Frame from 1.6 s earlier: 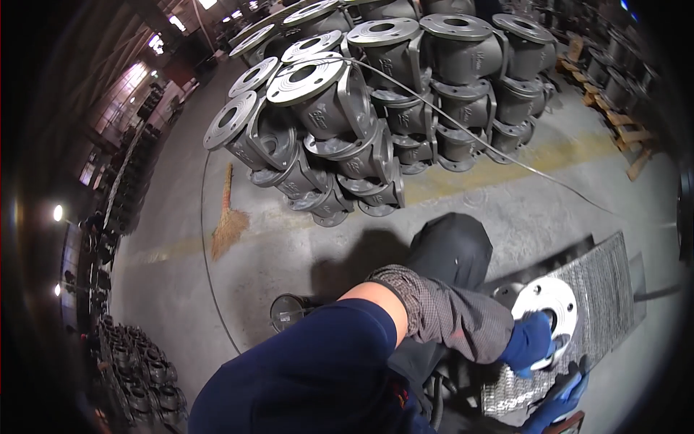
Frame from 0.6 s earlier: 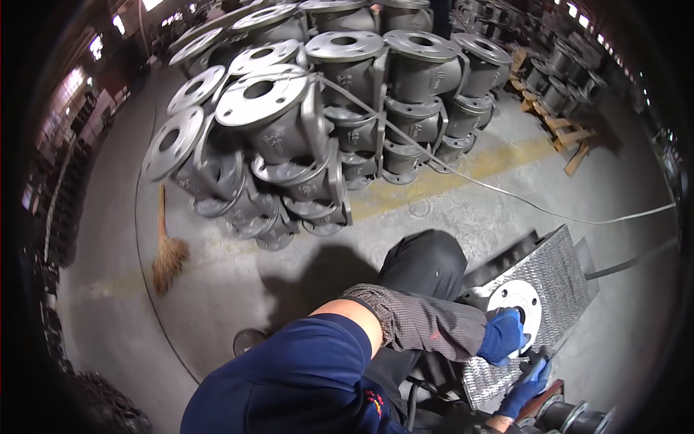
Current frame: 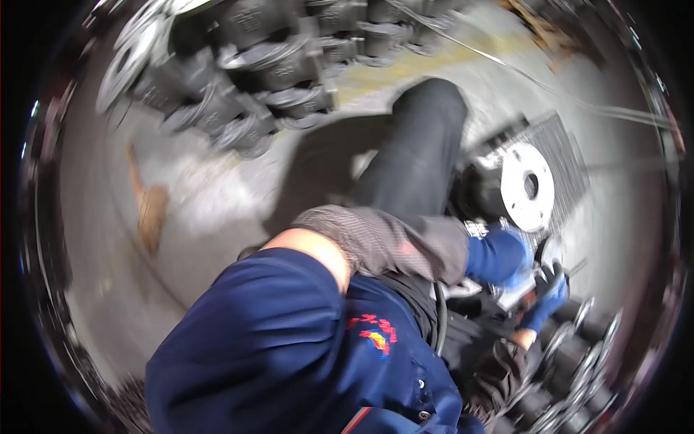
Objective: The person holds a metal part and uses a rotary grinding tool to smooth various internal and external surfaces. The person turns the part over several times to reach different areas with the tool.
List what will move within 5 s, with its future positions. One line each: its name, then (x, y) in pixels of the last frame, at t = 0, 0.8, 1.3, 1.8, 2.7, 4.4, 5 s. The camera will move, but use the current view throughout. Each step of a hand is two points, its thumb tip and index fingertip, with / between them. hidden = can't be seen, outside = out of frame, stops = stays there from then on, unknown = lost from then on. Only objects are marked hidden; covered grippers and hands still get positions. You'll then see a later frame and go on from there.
grey flanged metal valve body: (510, 187) (494, 192) (498, 247) (501, 230) (509, 211) (469, 173) (484, 206)
long thin metal scraper blade: (558, 280) (551, 258) (546, 263) (553, 263) (541, 252) (510, 218) (497, 254)
left hand: (520, 273)/(515, 266) (535, 162)/(515, 156) (550, 241)/(546, 229) (539, 198)/(533, 193) (515, 233)/(527, 182) (464, 124)/(466, 130) (499, 177)/(519, 167)
right hand: (558, 272)/(554, 261) (560, 246)/(546, 240) (549, 252)/(543, 245) (554, 257)/(555, 242) (554, 232)/(544, 229) (516, 207)/(510, 199) (515, 237)/(501, 229)

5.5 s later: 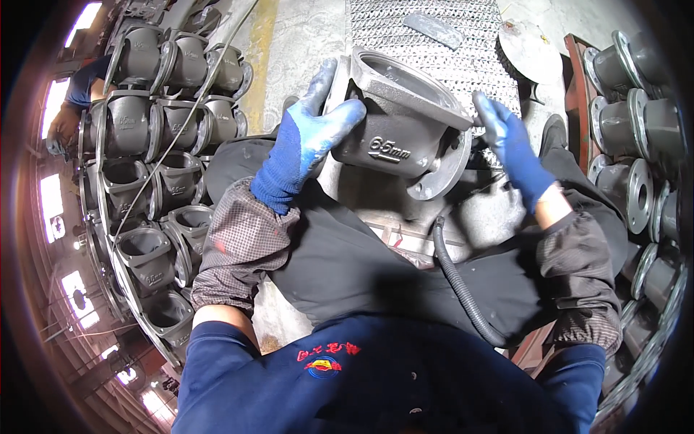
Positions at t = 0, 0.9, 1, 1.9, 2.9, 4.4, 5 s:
grey flanged metal valve body: (399, 125) (402, 122) (403, 121) (404, 120) (404, 121) (385, 125) (397, 101)
long thin metal scraper blade: (485, 136) (496, 90) (499, 88) (499, 85) (509, 66) (470, 158) (483, 138)
left hand: (361, 113)/(331, 74) (368, 114)/(348, 65) unknown
right hand: (487, 102)/(477, 100) (477, 87)/(458, 62) (476, 88)/(459, 67) (480, 85)/(453, 60) (469, 58)/(471, 57) (461, 128)/(447, 136) (467, 112)/(458, 103)

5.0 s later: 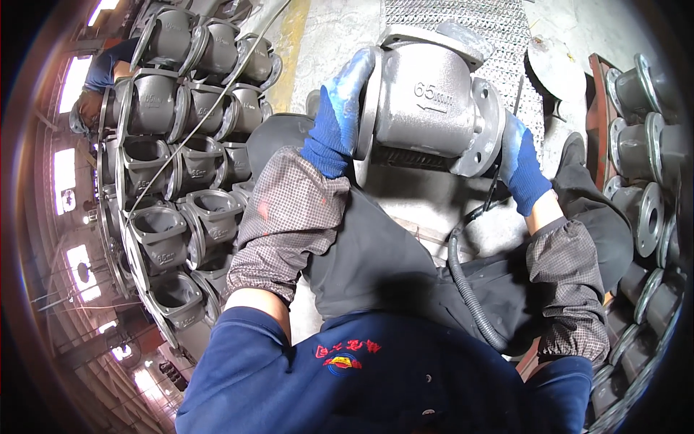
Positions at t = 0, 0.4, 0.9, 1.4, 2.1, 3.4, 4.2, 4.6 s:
grey flanged metal valve body: (427, 103) (423, 97) (408, 102) (425, 94) (434, 132) (447, 119) (437, 100) (449, 98)
long thin metal scraper blade: (505, 146) (504, 143) (493, 141) (502, 125) (511, 155) (523, 135) (515, 101) (525, 114)
left hand: (365, 62)/(385, 60) (363, 61)/(378, 57) (334, 65)/(362, 68) (360, 74)/(366, 53) (374, 73)/(388, 66) (380, 41)/(394, 34) (365, 33)/(384, 36) (416, 56)/(412, 41)
right hand: (492, 119)/(484, 111) (489, 114)/(480, 107) (486, 105)/(474, 102) (487, 98)/(481, 88) (494, 116)/(488, 106) (507, 100)/(502, 84) (511, 69)/(492, 66) (519, 75)/(507, 75)

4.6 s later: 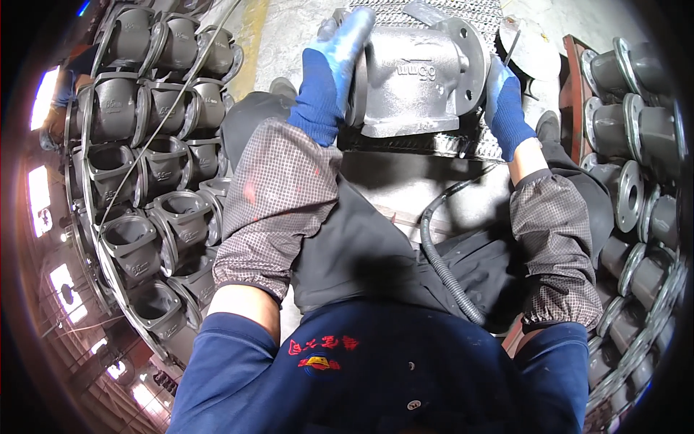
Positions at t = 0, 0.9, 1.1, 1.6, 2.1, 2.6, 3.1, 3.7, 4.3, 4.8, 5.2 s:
grey flanged metal valve body: (412, 78) (464, 121) (466, 125) (397, 119) (405, 101) (409, 74) (436, 95) (443, 75) (403, 99) (401, 103) (416, 101)
long thin metal scraper blade: (493, 92) (537, 125) (534, 127) (487, 103) (496, 117) (503, 129) (509, 139) (512, 120) (470, 155) (534, 116) (558, 111)
left hand: (376, 37)/(372, 22) (484, 179)/(518, 149) (468, 149)/(483, 108) (320, 62)/(354, 62) (349, 75)/(354, 73) (427, 108)/(429, 87) (383, 67)/(384, 63) (383, 38)/(388, 28) (367, 49)/(355, 41) (372, 71)/(351, 46) (384, 71)/(362, 41)
right hand: (486, 53)/(473, 54) (530, 78)/(515, 96) (529, 82)/(518, 101) (465, 72)/(454, 68) (453, 69)/(458, 43) (452, 86)/(447, 73) (503, 105)/(487, 98) (514, 86)/(494, 84) (459, 153)/(459, 126) (536, 109)/(529, 99) (557, 107)/(556, 97)

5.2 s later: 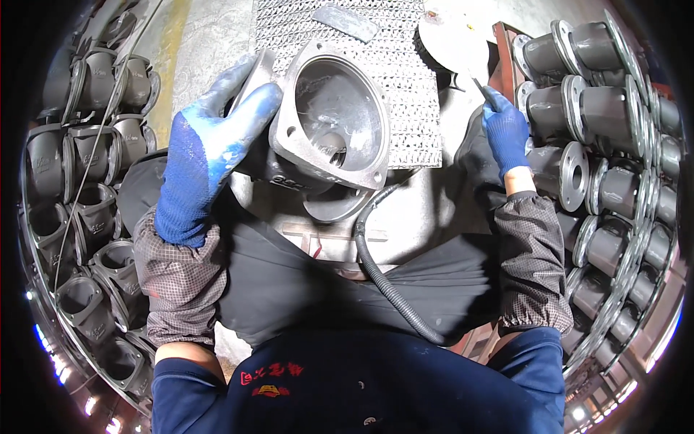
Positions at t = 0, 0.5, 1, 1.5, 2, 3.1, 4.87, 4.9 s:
grey flanged metal valve body: (320, 128) (322, 126) (301, 143) (287, 155) (291, 152) (284, 148) (285, 161) (294, 157)
long thin metal scraper blade: (490, 104) (486, 96) (456, 77) (419, 88) (422, 80) (416, 86) (421, 97) (433, 98)
left hand: (278, 103)/(258, 66) (274, 87)/(260, 67) (270, 86)/(278, 52) (269, 86)/(266, 44) (278, 82)/(273, 34) (267, 83)/(264, 41) (293, 89)/(303, 54) (289, 93)/(298, 57)
right hand: (488, 100)/(487, 90) (483, 92)/(481, 83) (447, 82)/(422, 58) (359, 101)/(369, 93) (375, 101)/(376, 98) (360, 98)/(370, 91) (391, 109)/(393, 105) (384, 109)/(385, 104)

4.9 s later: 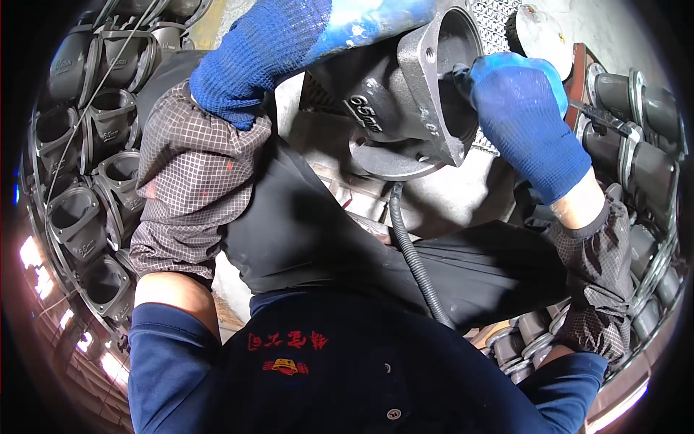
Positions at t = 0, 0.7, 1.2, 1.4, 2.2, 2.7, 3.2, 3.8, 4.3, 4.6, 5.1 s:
grey flanged metal valve body: (397, 89) (413, 89) (420, 85) (421, 88) (421, 83) (421, 81) (413, 83) (384, 68) (343, 60) (349, 63) (414, 68)
long thin metal scraper blade: (542, 95) (553, 75) (549, 75) (550, 78) (558, 77) (556, 69) (586, 102) (549, 143) (536, 118) (535, 113) (510, 141)
left hand: (420, 17)/outside (444, 20)/outside (444, 16)/outside (449, 16)/outside (436, 11)/outside (438, 14)/outside (382, 21)/(419, 3) (313, 41)/(333, 16) (263, 46)/(278, 22) (267, 43)/(282, 21) (376, 86)/(356, 0)
right hand: (491, 83)/(492, 78) (496, 70)/(493, 58) (491, 70)/(484, 65) (504, 87)/(496, 77) (510, 64)/(495, 57) (501, 71)/(498, 62) (576, 98)/(567, 65) (554, 116)/(547, 95) (545, 108)/(534, 83) (541, 105)/(532, 80) (518, 127)/(511, 105)

